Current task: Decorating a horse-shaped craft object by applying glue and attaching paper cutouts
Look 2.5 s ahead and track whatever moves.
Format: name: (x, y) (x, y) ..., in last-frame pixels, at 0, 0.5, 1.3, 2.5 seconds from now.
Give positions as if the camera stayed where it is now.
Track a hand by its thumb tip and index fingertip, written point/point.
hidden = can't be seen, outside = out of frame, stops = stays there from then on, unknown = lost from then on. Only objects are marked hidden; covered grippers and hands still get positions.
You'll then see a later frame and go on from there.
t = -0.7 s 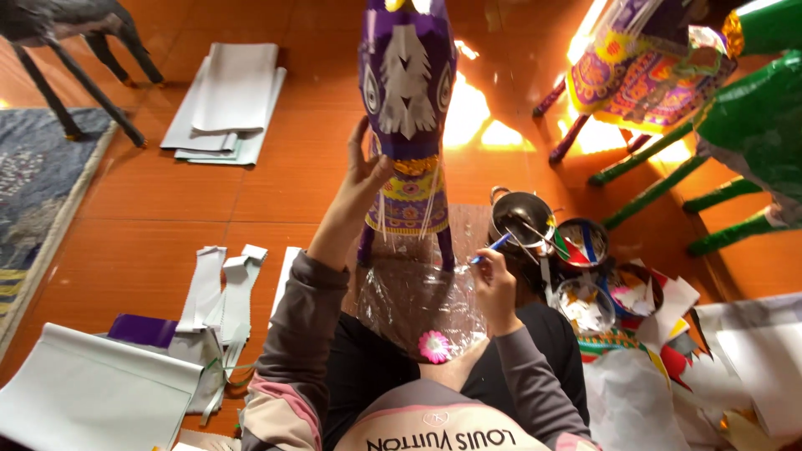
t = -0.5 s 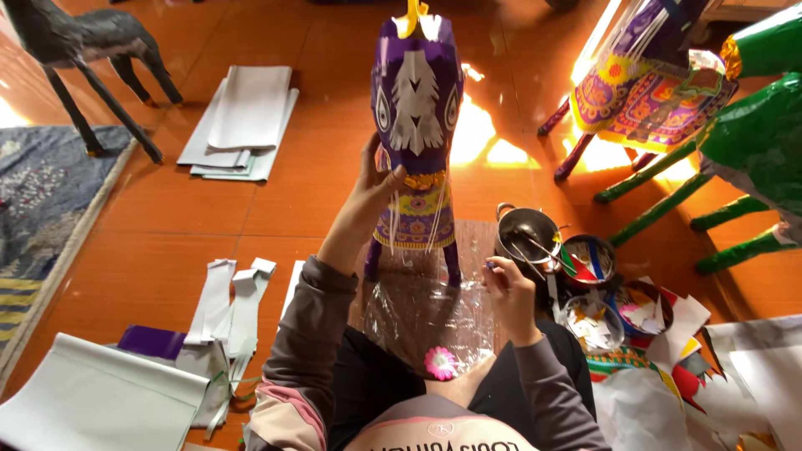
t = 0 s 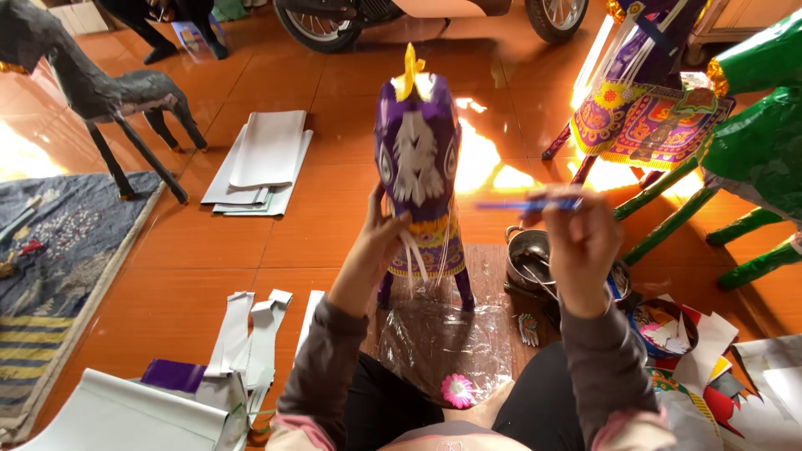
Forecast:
purple decorated paper horse: (420, 182) (414, 244) (410, 271) (418, 253)
blue pen-like tool: (531, 204) (500, 173) (364, 215) (354, 180)
left hand: (409, 213)/(386, 178) (406, 310)/(379, 246) (411, 319)/(389, 254) (414, 315)/(390, 252)
right hand: (544, 197)/(544, 198) (519, 152)/(525, 146) (361, 227)/(363, 207) (340, 191)/(376, 182)

